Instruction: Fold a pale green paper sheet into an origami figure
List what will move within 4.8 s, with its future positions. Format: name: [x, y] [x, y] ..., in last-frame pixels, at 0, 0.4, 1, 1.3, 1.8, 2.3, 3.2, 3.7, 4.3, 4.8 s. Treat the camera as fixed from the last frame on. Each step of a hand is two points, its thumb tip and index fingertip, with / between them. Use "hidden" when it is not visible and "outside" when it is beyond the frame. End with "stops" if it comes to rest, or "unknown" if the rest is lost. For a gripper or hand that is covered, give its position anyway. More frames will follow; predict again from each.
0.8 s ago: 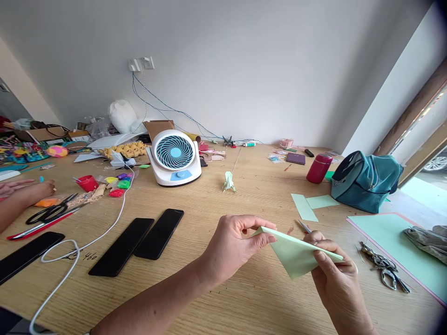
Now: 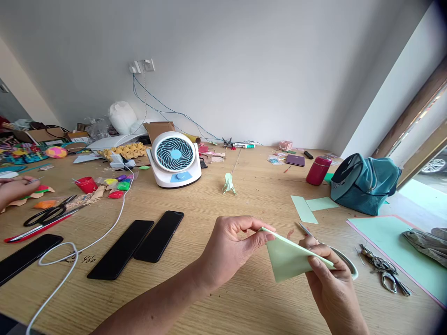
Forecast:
pale green folded paper sheet: [290, 257] [262, 270] [267, 289] [267, 291] [267, 291] [265, 294] [266, 266] [268, 264] [262, 254] [267, 238]
left hand: [276, 234]/[277, 234] [271, 228]/[271, 236] [282, 240]/[283, 250] [284, 241]/[287, 253] [285, 247]/[280, 257] [283, 251]/[276, 258] [277, 238]/[273, 234] [284, 243]/[272, 244] [281, 240]/[270, 241] [285, 248]/[276, 248]
right hand: [310, 256]/[309, 258] [280, 269]/[275, 265] [278, 264]/[281, 279] [279, 266]/[285, 282] [279, 266]/[287, 283] [277, 265]/[286, 283] [281, 261]/[284, 275] [298, 251]/[286, 258] [280, 256]/[283, 270] [288, 259]/[289, 263]

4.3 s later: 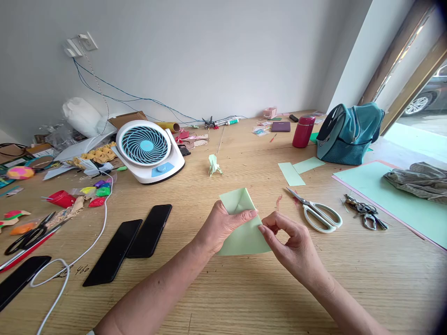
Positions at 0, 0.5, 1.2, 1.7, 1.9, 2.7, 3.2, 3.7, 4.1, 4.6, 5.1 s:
pale green folded paper sheet: [244, 229] [245, 213] [243, 209] [238, 210] [243, 215] [248, 226] [249, 233] [259, 224] [260, 230] [275, 246] [262, 261]
left hand: [259, 212]/[251, 215] [263, 219]/[256, 220] [256, 209]/[248, 213] [250, 203]/[242, 204] [258, 213]/[249, 214] [265, 219]/[260, 219] [246, 206]/[247, 196] [247, 232]/[264, 236] [238, 232]/[251, 244] [220, 217]/[222, 228] [216, 211]/[214, 219]
right hand: [262, 226]/[266, 238] [269, 228]/[269, 231] [272, 225]/[269, 227] [273, 224]/[272, 230] [269, 225]/[270, 233] [265, 226]/[269, 236] [269, 228]/[270, 239] [273, 236]/[264, 235] [292, 244]/[281, 244] [331, 246]/[326, 251] [334, 260]/[325, 229]

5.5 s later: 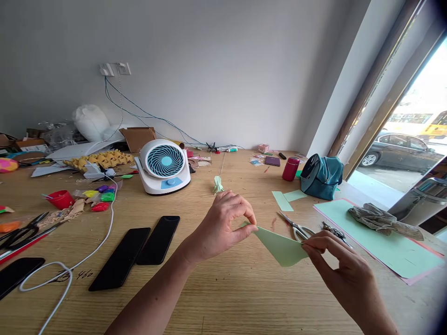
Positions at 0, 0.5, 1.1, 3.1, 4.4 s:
pale green folded paper sheet: [282, 248] [278, 250] [275, 249] [242, 253] [250, 257]
white-handled scissors: [299, 230] [299, 230] [299, 230] [299, 230] [281, 229]
left hand: [257, 226]/[252, 226] [260, 231]/[253, 234] [256, 225]/[252, 232] [260, 273]/[256, 247] [257, 276]/[255, 246]
right hand: [306, 248]/[305, 253] [307, 256]/[306, 259] [306, 254]/[309, 261] [311, 240]/[306, 235] [285, 232]/[280, 235]

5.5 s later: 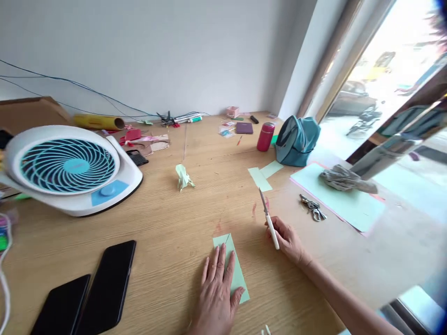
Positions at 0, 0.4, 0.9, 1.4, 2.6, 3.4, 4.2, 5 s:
pale green folded paper sheet: [232, 266] [234, 268] [230, 267] [232, 274] [206, 238] [215, 238] stops
white-handled scissors: [270, 222] [271, 219] [273, 221] [275, 221] [267, 281] [267, 269] stops
left hand: [238, 282]/[237, 252] [243, 288]/[237, 254] [235, 271]/[229, 248] [233, 262]/[219, 244] [194, 217]/[200, 216] [214, 228]/[211, 216] [218, 235]/[218, 228] [215, 234]/[217, 229]
right hand: [271, 228]/[269, 230] [269, 227]/[268, 227] [273, 229]/[270, 228] [277, 233]/[272, 232] [279, 282]/[259, 304] [272, 266]/[254, 285] [280, 269]/[257, 286] [276, 272]/[261, 285]

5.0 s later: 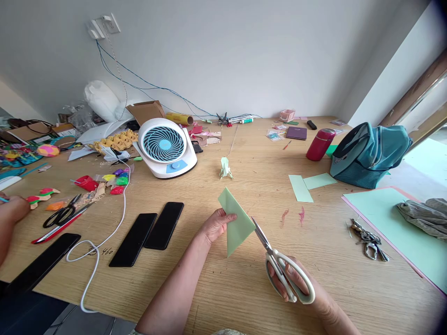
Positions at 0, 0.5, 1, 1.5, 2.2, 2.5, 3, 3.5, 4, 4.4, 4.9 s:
pale green folded paper sheet: [237, 222] [237, 221] [238, 223] [240, 226] [243, 230] [243, 229] [243, 233] [245, 237] [246, 240] [247, 243] [248, 244]
right hand: [285, 267]/[268, 276] [282, 267]/[272, 280] [279, 266]/[267, 278] [280, 264]/[265, 272] [279, 264]/[266, 273] stops

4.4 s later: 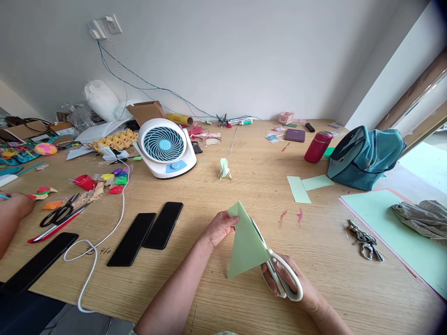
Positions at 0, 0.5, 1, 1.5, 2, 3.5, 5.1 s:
pale green folded paper sheet: [246, 243] [246, 244] [248, 248] [248, 250] [249, 256] [252, 261] [252, 269]
left hand: [240, 218]/[243, 217] [240, 219]/[245, 218] [243, 222]/[248, 220] [243, 223]/[247, 220] [245, 221]/[247, 221] [249, 224]/[249, 226] [253, 230]/[251, 231]
right hand: [274, 263]/[265, 275] [273, 262]/[266, 276] [274, 261]/[275, 281] [273, 261]/[274, 280] [271, 262]/[272, 280] [272, 261]/[269, 274] unknown

